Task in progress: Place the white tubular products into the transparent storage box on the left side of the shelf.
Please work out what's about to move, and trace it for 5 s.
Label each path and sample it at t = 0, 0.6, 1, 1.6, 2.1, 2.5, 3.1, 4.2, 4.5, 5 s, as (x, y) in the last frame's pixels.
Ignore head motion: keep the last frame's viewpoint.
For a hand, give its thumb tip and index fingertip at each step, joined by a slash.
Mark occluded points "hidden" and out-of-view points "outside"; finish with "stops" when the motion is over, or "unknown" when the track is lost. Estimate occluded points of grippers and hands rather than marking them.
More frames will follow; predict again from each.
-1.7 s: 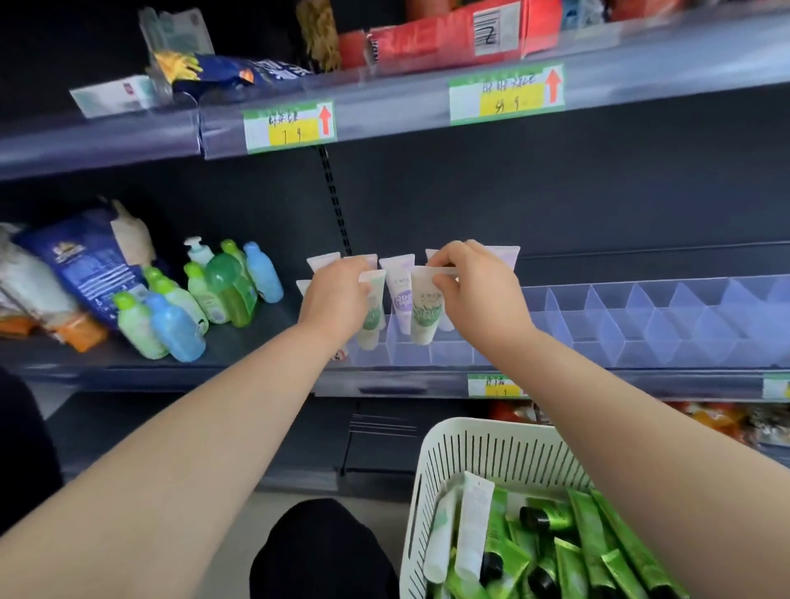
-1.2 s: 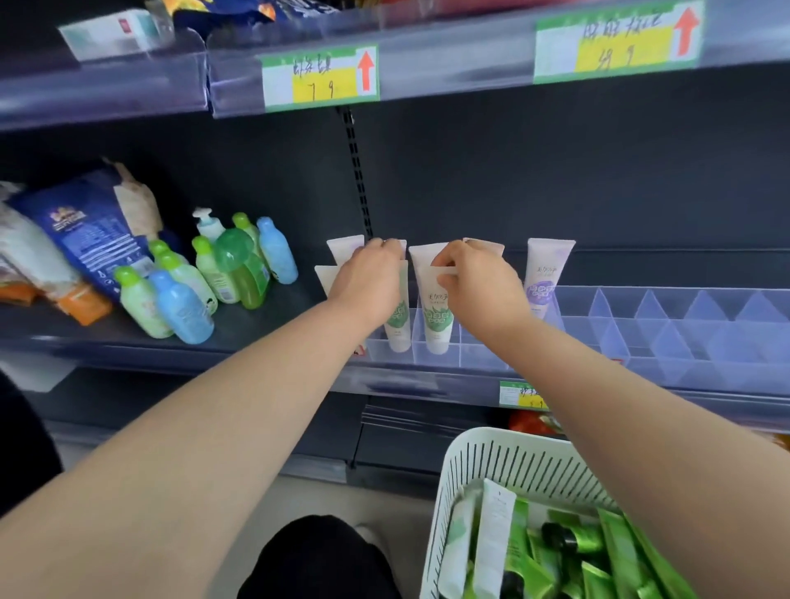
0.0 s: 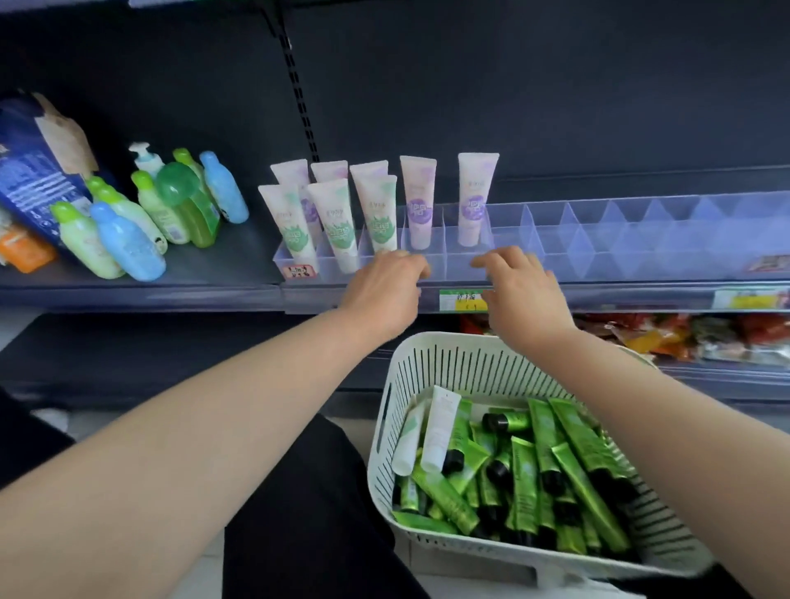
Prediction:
white tube with green leaf print: (439, 427) (439, 427) (468, 411) (496, 444) (491, 449) (494, 449) (517, 362) (466, 232) (466, 233) (465, 222)
white tube with green leaf print: (409, 438) hidden hidden (428, 404) (419, 408) (444, 464) (453, 345) (427, 232) (421, 233) (416, 229)
left hand: (413, 280)/(426, 263) (440, 429)/(446, 428) (456, 432)/(453, 409) (453, 432)/(429, 413) (430, 447)/(420, 427) (471, 439)/(459, 426) (468, 317)/(465, 301) (424, 186)/(427, 172) (410, 185)/(426, 159) (436, 202)/(458, 182)
right hand: (496, 292)/(478, 256) (528, 410)/(505, 387) (529, 416)/(508, 384) (521, 399)/(504, 398) (519, 404)/(504, 403) (520, 400)/(506, 401) (546, 314)/(528, 313) (485, 180)/(471, 173) (484, 183)/(475, 162) (510, 223)/(492, 191)

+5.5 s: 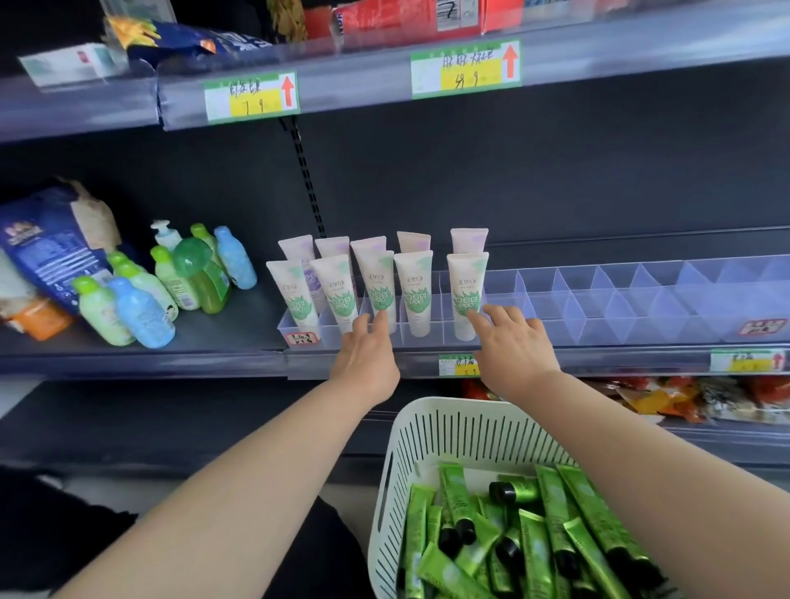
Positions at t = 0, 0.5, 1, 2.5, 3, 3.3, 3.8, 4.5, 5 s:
transparent divided storage box: (389, 316) (386, 318) (387, 316) (357, 313) (325, 312) (321, 313) (306, 319) stops
transparent divided storage box: (611, 305) (611, 305) (611, 305) (611, 305) (611, 305) (611, 305) (611, 305) (560, 303) (514, 305)
left hand: (381, 359)/(383, 311) (364, 357)/(369, 316) (351, 349)/(360, 314) (323, 368)/(329, 317) (307, 363)/(295, 315) (314, 359)/(293, 310) (401, 347)/(404, 294) (471, 350)/(487, 312) (431, 357)/(440, 316)
right hand: (486, 349)/(469, 303) (470, 356)/(464, 313) (457, 361)/(446, 312) (427, 356)/(403, 309) (376, 352)/(363, 305) (364, 354)/(357, 304) (463, 349)/(466, 293) (546, 355)/(553, 300) (482, 353)/(494, 312)

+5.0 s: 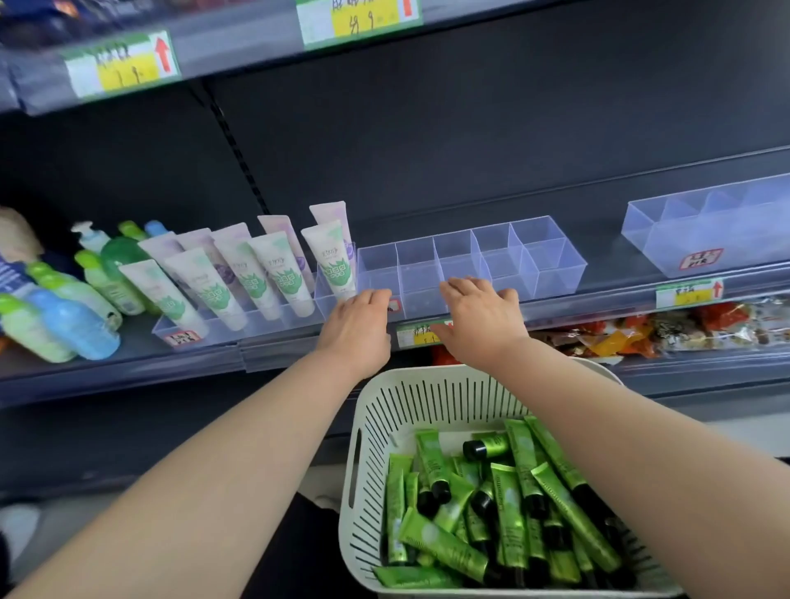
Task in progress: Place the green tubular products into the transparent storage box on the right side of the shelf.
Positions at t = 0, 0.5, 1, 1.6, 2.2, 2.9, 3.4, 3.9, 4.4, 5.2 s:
green tube with black cap: (552, 459) (552, 459) (552, 459) (531, 429) (564, 417) (558, 380) (587, 190) (563, 177) (551, 212) (556, 199)
green tube with black cap: (523, 463) (523, 463) (523, 463) (523, 463) (525, 448) (491, 430) (503, 202) (526, 202) (521, 212) (520, 196)
left hand: (384, 329)/(389, 286) (439, 375)/(469, 367) (488, 423)/(494, 417) (482, 446)/(482, 431) (524, 443)/(508, 424) (490, 386)/(476, 380) (482, 176)/(489, 179) (521, 166)/(530, 174) (518, 177)/(511, 165) (486, 367)/(503, 353)
right hand: (434, 318)/(443, 276) (542, 386)/(522, 375) (573, 414)/(549, 404) (544, 456)/(548, 427) (552, 390)/(556, 376) (552, 346)/(541, 331) (612, 150)/(596, 145) (576, 145)/(565, 140) (561, 183)/(550, 167) (546, 380)/(521, 367)

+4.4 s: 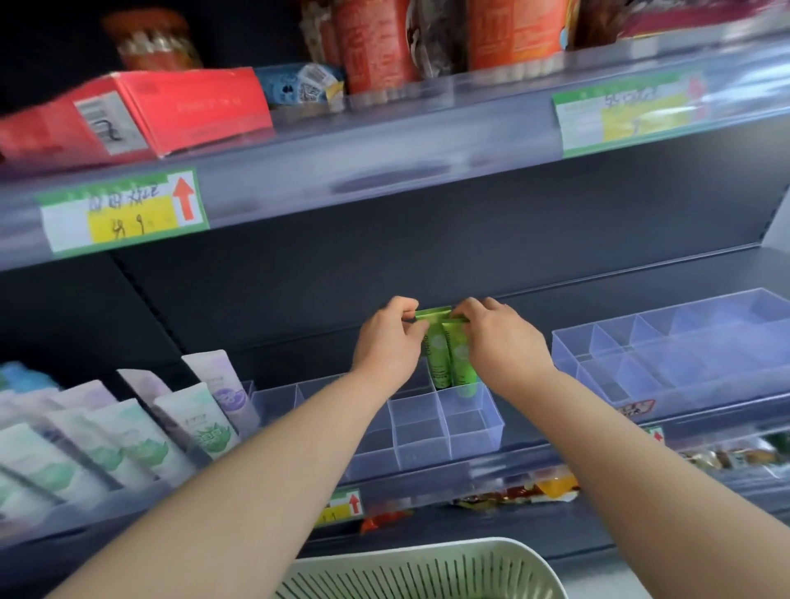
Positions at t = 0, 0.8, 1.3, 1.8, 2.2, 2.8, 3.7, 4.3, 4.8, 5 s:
green tube with black cap: (436, 348) (436, 326) stops
green tube with black cap: outside outside outside outside outside (486, 395) (481, 397) (487, 391) stops
green tube with black cap: outside outside outside outside outside (411, 378) (449, 379) (457, 360) stops
left hand: (423, 319)/(417, 303) (386, 575)/(407, 557) outside outside outside/(401, 588) (376, 352)/(387, 331) (423, 357)/(431, 332) (387, 511)/(398, 499) outside outside
right hand: (468, 329)/(456, 308) (465, 589)/(435, 565) outside outside (452, 567)/(442, 545) (494, 342)/(475, 332) (477, 359)/(469, 346) (479, 546)/(451, 514) outside outside

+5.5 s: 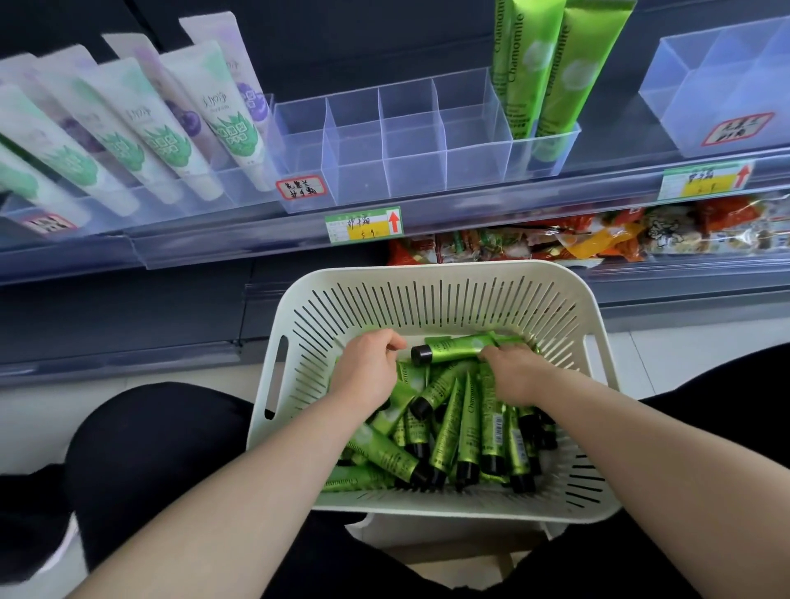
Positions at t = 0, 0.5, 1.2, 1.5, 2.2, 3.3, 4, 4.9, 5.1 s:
green tube with black cap: (492, 414) (489, 428) (464, 368) (463, 362) (472, 336) (536, 93) (462, 19) (479, 65) (479, 65)
green tube with black cap: (378, 362) (378, 362) (378, 362) (387, 382) (387, 385) (453, 52) stops
left hand: (391, 346)/(404, 339) (365, 370)/(376, 358) (390, 375)/(389, 378) (384, 405)/(366, 354) (404, 354)/(390, 330) (441, 2)/outside (386, 30)/outside (395, 180)/(409, 156) (407, 292)/(417, 268)
right hand: (504, 385)/(483, 351) (499, 388)/(471, 361) (446, 337)/(442, 333) (443, 337)/(437, 332) (455, 305)/(450, 297) (545, 19)/(535, 8) outside (491, 197)/(465, 177) (476, 302)/(453, 290)

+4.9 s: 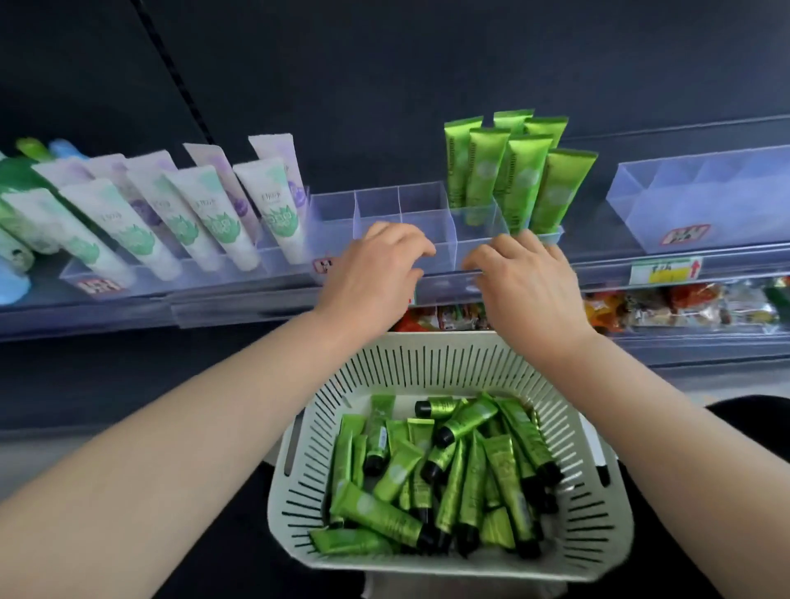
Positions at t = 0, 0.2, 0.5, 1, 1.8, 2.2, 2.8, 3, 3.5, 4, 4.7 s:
green tube with black cap: (472, 488) (472, 488) (472, 488) (477, 435) (481, 398) (506, 404) (509, 379) (528, 327) (501, 155) (485, 124) (424, 159)
green tube with black cap: (467, 420) (467, 420) (467, 420) (467, 420) (467, 420) (468, 419) (440, 396) (415, 317) (412, 135) (412, 164) (403, 162)
left hand: (417, 266)/(428, 247) (420, 357)/(429, 337) (405, 426)/(411, 409) (397, 439)/(404, 427) (423, 432)/(425, 423) (442, 444)/(441, 427) (444, 377)/(428, 381) (416, 296)/(412, 280) (400, 104)/(407, 92) (403, 138)/(411, 122) (378, 164)/(383, 145)
right hand: (494, 283)/(474, 266) (480, 368)/(460, 357) (486, 436)/(451, 404) (465, 460)/(476, 429) (470, 384)/(486, 369) (489, 381)/(500, 369) (490, 349)/(485, 329) (501, 291)/(497, 268) (491, 132)/(485, 118) (472, 111)/(467, 98) (443, 136)/(424, 118)

